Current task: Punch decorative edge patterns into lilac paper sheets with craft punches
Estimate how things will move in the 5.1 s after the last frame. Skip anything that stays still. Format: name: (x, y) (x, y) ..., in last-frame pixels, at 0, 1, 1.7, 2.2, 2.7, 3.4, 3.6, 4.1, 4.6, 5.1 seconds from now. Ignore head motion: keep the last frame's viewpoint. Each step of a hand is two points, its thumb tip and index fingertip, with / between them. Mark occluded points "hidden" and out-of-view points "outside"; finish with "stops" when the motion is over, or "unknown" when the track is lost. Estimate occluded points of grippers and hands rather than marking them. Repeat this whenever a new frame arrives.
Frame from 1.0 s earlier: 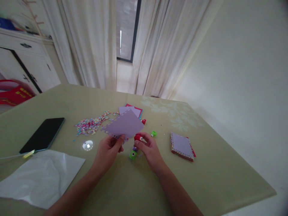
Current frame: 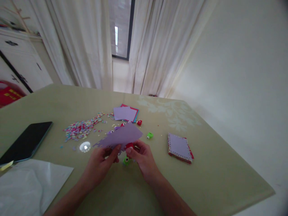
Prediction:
lilac paper sheet with punched edges: (121, 136) (124, 137) (125, 139) (117, 132) (116, 131) (101, 127) (108, 128) (104, 125) (108, 126) (108, 128)
red craft punch: (130, 146) (131, 148) (130, 148) (142, 140) (137, 143) (136, 146) (135, 146) (134, 148) (134, 148) hidden
purple craft punch: hidden hidden hidden hidden hidden hidden hidden (134, 137) (136, 136) (132, 144)
left hand: (121, 147)/(117, 159) (123, 147)/(121, 155) (123, 148)/(122, 156) (120, 145)/(119, 153) (117, 142)/(118, 151) (106, 137)/(109, 145) (110, 139)/(110, 153) (107, 137)/(106, 145) (108, 138)/(110, 148) (112, 138)/(111, 150)
right hand: (126, 149)/(128, 148) (127, 146)/(128, 149) (126, 147)/(126, 150) (145, 134)/(139, 137) (131, 143)/(134, 144) (125, 142)/(127, 135) (121, 138)/(125, 132) (135, 137)/(131, 135) (133, 139)/(133, 135) (132, 147)/(134, 134)

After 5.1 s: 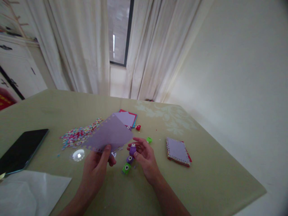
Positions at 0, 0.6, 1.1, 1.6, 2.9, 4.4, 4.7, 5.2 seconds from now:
lilac paper sheet with punched edges: (109, 134) (112, 138) (115, 138) (115, 138) (115, 137) (120, 141) (118, 140) (115, 138)
purple craft punch: (133, 150) (127, 157) (131, 159) (131, 151) (130, 151) (129, 152) (131, 151) (136, 145)
left hand: (113, 145)/(112, 157) (116, 148)/(114, 161) (118, 149)/(117, 160) (121, 151)/(118, 154) (121, 149)/(118, 155) (124, 153)/(122, 162) (124, 152)/(121, 160) (121, 149)/(119, 160)
right hand: (133, 153)/(134, 140) (129, 153)/(128, 151) (130, 148)/(127, 155) (130, 149)/(130, 148) (128, 153)/(127, 150) (127, 149)/(127, 155) (132, 148)/(130, 156) (131, 146)/(135, 140)

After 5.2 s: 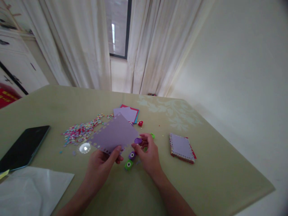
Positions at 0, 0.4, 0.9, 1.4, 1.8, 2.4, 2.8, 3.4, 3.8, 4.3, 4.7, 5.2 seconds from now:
lilac paper sheet with punched edges: (115, 135) (96, 127) (107, 131) (113, 137) (119, 143) (122, 142) (122, 141) (115, 136) (94, 130) (97, 129) (107, 130) (111, 132)
purple craft punch: (138, 142) (136, 146) hidden hidden hidden hidden hidden (147, 134) stops
purple craft punch: hidden hidden (132, 138) (133, 148) (134, 148) (136, 148) (134, 148) (147, 142) (153, 140) stops
green craft punch: (128, 164) (128, 164) (128, 164) (128, 164) (128, 164) (128, 164) (128, 164) (128, 164) hidden hidden hidden (135, 144)
left hand: (122, 147)/(120, 157) (105, 137)/(106, 149) (114, 143)/(112, 155) (121, 147)/(119, 157) (123, 149)/(120, 164) (127, 150)/(122, 162) (126, 150)/(122, 162) (122, 147)/(119, 162) (107, 139)/(106, 154) (107, 139)/(107, 152) (112, 141)/(112, 154) (117, 145)/(114, 157)
right hand: (133, 143)/(137, 137) (129, 143)/(129, 139) (130, 141)/(131, 137) (127, 156)/(131, 145) (129, 154)/(130, 146) (132, 149)/(129, 148) (130, 150)/(129, 150) (149, 136)/(148, 137) (111, 176)/(114, 151) (135, 141)/(133, 133) (134, 140)/(131, 138) (137, 141)/(133, 142)

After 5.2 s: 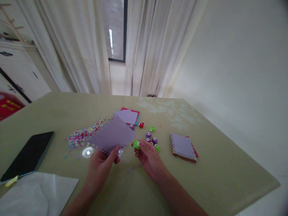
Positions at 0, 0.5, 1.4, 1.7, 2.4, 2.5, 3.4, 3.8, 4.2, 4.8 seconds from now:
lilac paper sheet with punched edges: (113, 134) (112, 137) (118, 137) (118, 137) (118, 137) (117, 137) (119, 137) (117, 138) (118, 139) (122, 140)
green craft punch: (137, 145) (136, 147) (135, 148) (135, 149) (134, 151) (133, 151) (133, 152) (135, 146) stops
left hand: (120, 146)/(117, 158) (119, 148)/(118, 163) (124, 149)/(119, 156) (125, 149)/(120, 156) (125, 148)/(119, 155) (125, 148)/(119, 155) (125, 149)/(120, 156) (125, 149)/(121, 159) (126, 150)/(121, 161) (127, 152)/(122, 165)
right hand: (139, 142)/(135, 143) (140, 142)/(134, 142) (133, 150)/(133, 145) (132, 153)/(131, 146) (131, 156)/(131, 147) (131, 156)/(132, 148) (131, 156)/(130, 149) (136, 150)/(135, 145) (135, 148)/(136, 143) (135, 145)/(135, 146)

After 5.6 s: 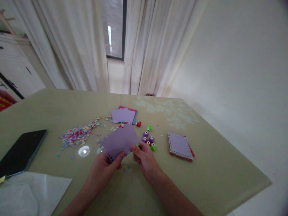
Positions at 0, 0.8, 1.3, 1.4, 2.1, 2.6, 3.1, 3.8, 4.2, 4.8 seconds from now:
lilac paper sheet with punched edges: (120, 141) (118, 139) (114, 138) (114, 138) (100, 134) (104, 131) (110, 129) (113, 133) (111, 132) (114, 134)
green craft punch: (135, 147) (132, 149) (141, 142) (141, 142) (145, 148) (145, 148) hidden hidden hidden hidden
red craft punch: hidden hidden hidden hidden hidden (120, 141) (135, 142) (139, 146) (138, 145) (132, 148)
left hand: (126, 153)/(120, 163) (125, 152)/(119, 165) (122, 151)/(117, 164) (123, 151)/(117, 164) (110, 144)/(107, 162) (113, 144)/(110, 151) (108, 142)/(111, 148) (120, 147)/(113, 150) (118, 145)/(113, 152) (121, 147)/(115, 152)
right hand: (131, 145)/(131, 149) (131, 146)/(131, 150) (143, 135)/(138, 138) (143, 135)/(138, 137) (125, 153)/(124, 152) (118, 145)/(120, 140) (133, 144)/(136, 138) (139, 139)/(135, 137) (134, 144)/(132, 140) (128, 149)/(128, 144)

